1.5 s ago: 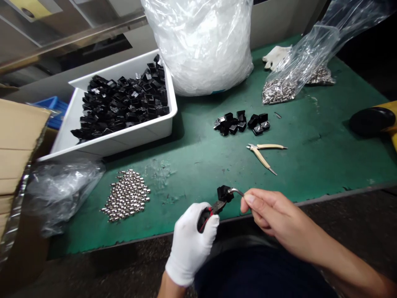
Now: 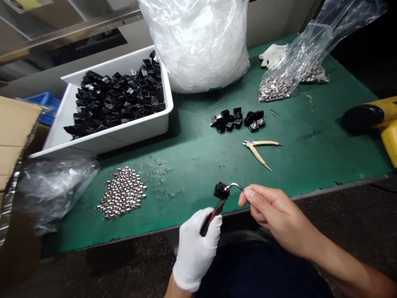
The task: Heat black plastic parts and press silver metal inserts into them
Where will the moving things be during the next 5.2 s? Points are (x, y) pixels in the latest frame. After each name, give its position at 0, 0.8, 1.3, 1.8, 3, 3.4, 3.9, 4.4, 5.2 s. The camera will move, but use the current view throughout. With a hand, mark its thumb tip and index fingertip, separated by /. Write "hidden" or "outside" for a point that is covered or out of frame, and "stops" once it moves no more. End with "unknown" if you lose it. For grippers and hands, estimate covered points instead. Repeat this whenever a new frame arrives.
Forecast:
red and black cutting pliers: (212, 215) (210, 213) (214, 219) (212, 226) (221, 222) (220, 222) (220, 219) stops
metal hex key: (239, 186) (237, 189) (247, 190) (242, 195) (242, 196) (240, 199) (238, 197) stops
black plastic part: (221, 191) (224, 190) (235, 191) (230, 199) (228, 202) (227, 202) (224, 197) (221, 195) (221, 194)
left hand: (218, 217)/(218, 217) (216, 215)/(214, 215) (219, 232)/(225, 241) (217, 236)/(220, 248) (225, 224)/(225, 230) (226, 223)/(225, 229) (227, 218)/(227, 229) (226, 216)/(227, 229) (228, 214)/(230, 226)
right hand: (248, 191)/(243, 209) (246, 192)/(242, 210) (253, 194)/(256, 204) (247, 197)/(249, 211) (249, 200)/(250, 217) (247, 203)/(247, 218) (245, 204)/(239, 215) (240, 205)/(230, 211) (240, 208)/(229, 212)

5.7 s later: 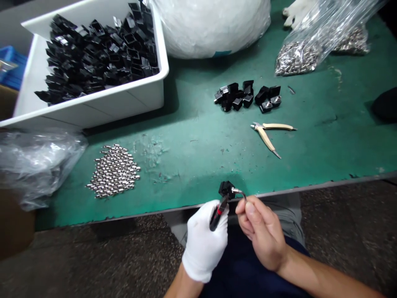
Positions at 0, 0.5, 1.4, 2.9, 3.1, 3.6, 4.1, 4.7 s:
red and black cutting pliers: (219, 212) (216, 214) (209, 211) (208, 205) stops
metal hex key: (244, 195) (248, 201) (250, 202) (243, 189) (244, 181) (243, 183) (241, 187) (237, 184)
black plastic part: (226, 190) (230, 196) (230, 199) (224, 190) (219, 185) (219, 189) (220, 190) (217, 182)
left hand: (223, 211)/(225, 211) (215, 213)/(217, 215) (206, 214)/(207, 215) (202, 205)/(202, 202) (201, 203)/(200, 203) (199, 205)/(200, 201) (199, 205)/(200, 201) (211, 205)/(211, 204)
right hand: (248, 207)/(237, 215) (253, 211)/(245, 224) (257, 209)/(265, 228) (250, 194)/(249, 209) (252, 189)/(248, 205) (252, 191)/(252, 207) (248, 194)/(251, 210) (244, 197)/(237, 211)

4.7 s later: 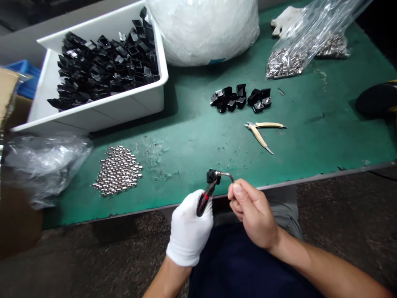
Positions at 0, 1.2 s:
left hand: (208, 199)/(208, 198) (216, 196)/(216, 205)
right hand: (237, 188)/(232, 201) (235, 177)/(242, 193)

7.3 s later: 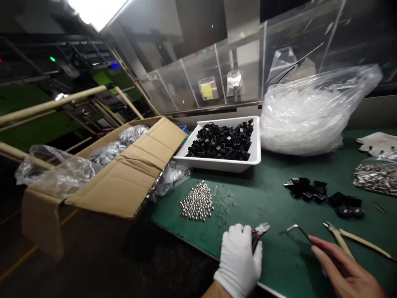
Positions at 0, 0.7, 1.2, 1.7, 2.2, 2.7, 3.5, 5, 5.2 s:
red and black cutting pliers: (257, 235) (244, 234) stops
metal hex key: (304, 233) (211, 231) (209, 220) (209, 217) (208, 214) (207, 211) (206, 207) (209, 203) (209, 203)
left hand: (258, 241)/(251, 235) (202, 235)/(209, 246) (199, 230)/(201, 244) (198, 226)/(199, 240) (198, 223)/(198, 237) (197, 218)/(199, 233) (197, 215)/(200, 228) (200, 214)/(203, 226) (201, 214)/(203, 226)
right hand: (313, 251)/(309, 238) (220, 226)/(217, 228) (217, 215)/(217, 216) (217, 211)/(220, 211) (215, 207)/(219, 206) (214, 204)/(217, 203) (213, 200)/(215, 200) (216, 195)/(218, 193) (215, 194)/(217, 193)

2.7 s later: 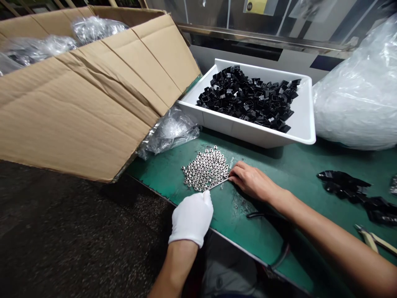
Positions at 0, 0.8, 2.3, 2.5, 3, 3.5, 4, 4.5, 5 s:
metal hex key: (218, 185) (218, 179) (221, 175) (221, 175) (221, 176) (220, 174) (220, 174) (221, 183) (190, 196)
left hand: (206, 192)/(204, 207) (206, 188)/(205, 200) (210, 187)/(209, 199) (210, 186)/(208, 199) (211, 188)/(211, 201) (210, 189)/(209, 198) (210, 190)/(208, 194) (206, 200)/(202, 203) (172, 190)/(166, 199)
right hand: (230, 178)/(232, 178) (229, 174)/(230, 173) (232, 167)/(234, 166) (231, 167)/(232, 166) (232, 168)/(231, 167) (231, 166)/(230, 166) (230, 165)/(229, 165) (234, 177)/(235, 178) (207, 203)/(210, 207)

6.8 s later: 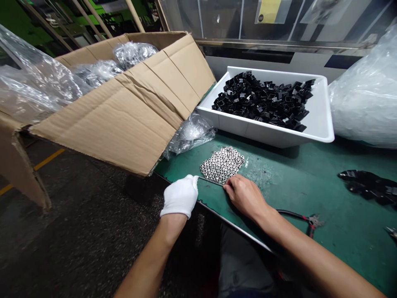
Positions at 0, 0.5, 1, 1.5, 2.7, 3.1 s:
metal hex key: (211, 181) (212, 179) (212, 178) (222, 187) (232, 174) (232, 174)
left hand: (196, 177)/(191, 185) (198, 174)/(192, 181) (198, 173)/(192, 180) (205, 190)/(202, 201) (220, 184)/(216, 193) (220, 183)/(216, 192)
right hand: (227, 186)/(229, 188) (228, 185)/(229, 188) (228, 184)/(229, 187) (239, 186)/(242, 190) (244, 167)/(244, 169) (244, 166)/(244, 169)

